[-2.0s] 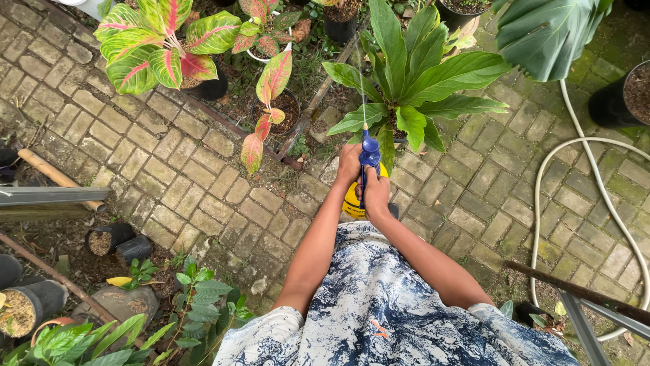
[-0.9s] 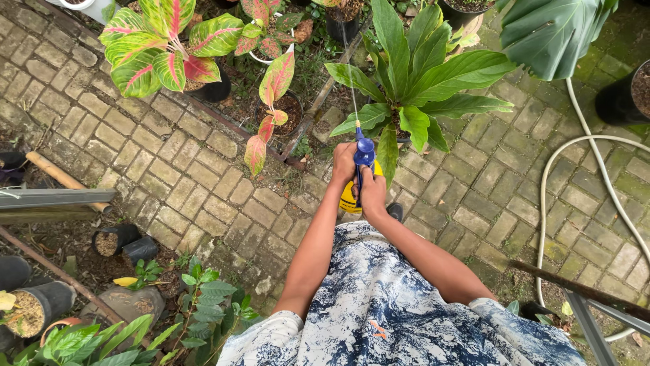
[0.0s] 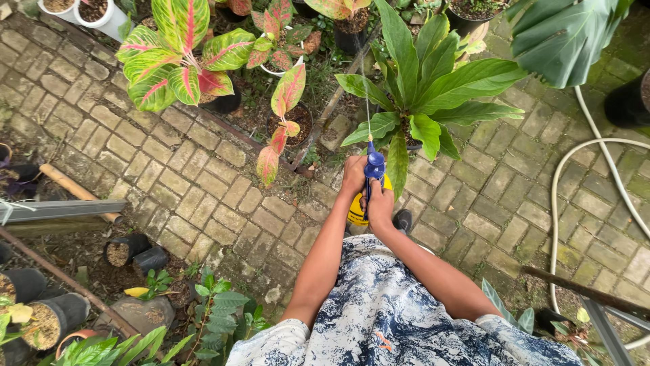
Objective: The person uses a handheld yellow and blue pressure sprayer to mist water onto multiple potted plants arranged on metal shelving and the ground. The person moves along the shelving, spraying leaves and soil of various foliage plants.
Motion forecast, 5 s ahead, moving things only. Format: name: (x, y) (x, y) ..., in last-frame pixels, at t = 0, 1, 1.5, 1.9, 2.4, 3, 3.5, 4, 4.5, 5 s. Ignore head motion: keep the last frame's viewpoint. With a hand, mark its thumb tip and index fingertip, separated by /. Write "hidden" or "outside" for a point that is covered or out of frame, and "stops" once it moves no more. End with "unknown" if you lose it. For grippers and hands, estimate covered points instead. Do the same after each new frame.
yellow and blue pressure sprayer: (371, 185) (342, 194) (340, 188) (317, 183) (309, 182) (306, 180) (309, 181) (310, 181) stops
left hand: (367, 156)/(371, 164) (337, 168)/(340, 175) (331, 165)/(336, 170) (312, 160)/(318, 166) (305, 157)/(312, 162) (303, 154)/(311, 159) (306, 154)/(311, 163) (307, 155)/(313, 160) stops
right hand: (374, 178)/(366, 194) (345, 191)/(340, 207) (340, 187)/(336, 200) (315, 180)/(311, 192) (308, 178)/(302, 191) (306, 176)/(301, 188) (308, 176)/(302, 191) (311, 176)/(305, 191) (313, 176)/(307, 190) (316, 177)/(310, 191)

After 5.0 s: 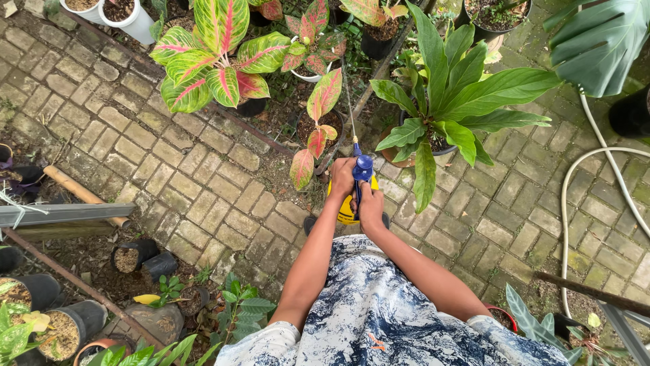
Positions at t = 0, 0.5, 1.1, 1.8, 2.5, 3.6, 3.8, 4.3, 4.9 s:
yellow and blue pressure sprayer: (360, 185) (358, 187) (341, 187) (319, 191) (315, 192) (337, 187) (343, 181) (368, 169) (395, 161)
left hand: (355, 158)/(359, 164) (353, 161)/(358, 167) (339, 163)/(343, 167) (320, 172)/(325, 167) (316, 167)/(322, 171) (335, 164)/(339, 169) (339, 161)/(342, 162) (359, 149)/(361, 145) (383, 138)/(386, 143)
right hand: (363, 181)/(357, 195) (361, 184)/(355, 199) (343, 186)/(337, 195) (318, 189)/(310, 200) (314, 190)/(307, 202) (340, 187)/(332, 201) (348, 182)/(341, 195) (371, 166)/(369, 183) (400, 160)/(397, 172)

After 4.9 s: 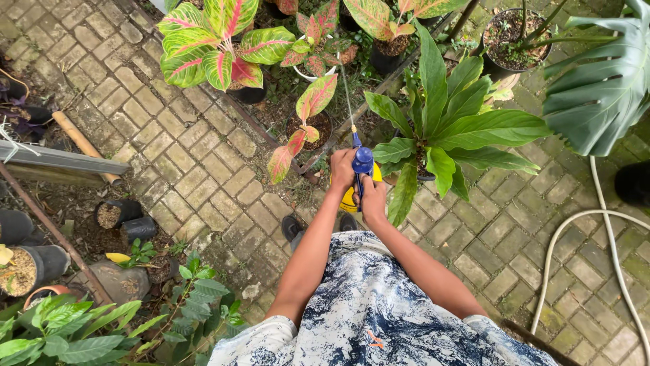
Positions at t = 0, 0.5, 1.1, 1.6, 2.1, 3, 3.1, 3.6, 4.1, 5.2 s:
yellow and blue pressure sprayer: (362, 175) (367, 173) (358, 178) (350, 182) (344, 184) (347, 179) (347, 178) (353, 175) (373, 171) (376, 159)
left hand: (354, 150)/(358, 155) (360, 147)/(364, 155) (348, 154)/(352, 162) (340, 159)/(344, 165) (332, 160)/(337, 167) (338, 154)/(343, 161) (338, 152)/(343, 160) (345, 153)/(348, 158) (360, 149)/(364, 155) (363, 134)/(367, 143)
right hand: (364, 174)/(359, 186) (371, 172)/(364, 184) (360, 177)/(357, 190) (353, 180)/(349, 194) (345, 181)/(343, 197) (351, 175)/(348, 192) (350, 174)/(347, 190) (356, 172)/(354, 188) (378, 167)/(378, 186) (380, 153)/(378, 171)

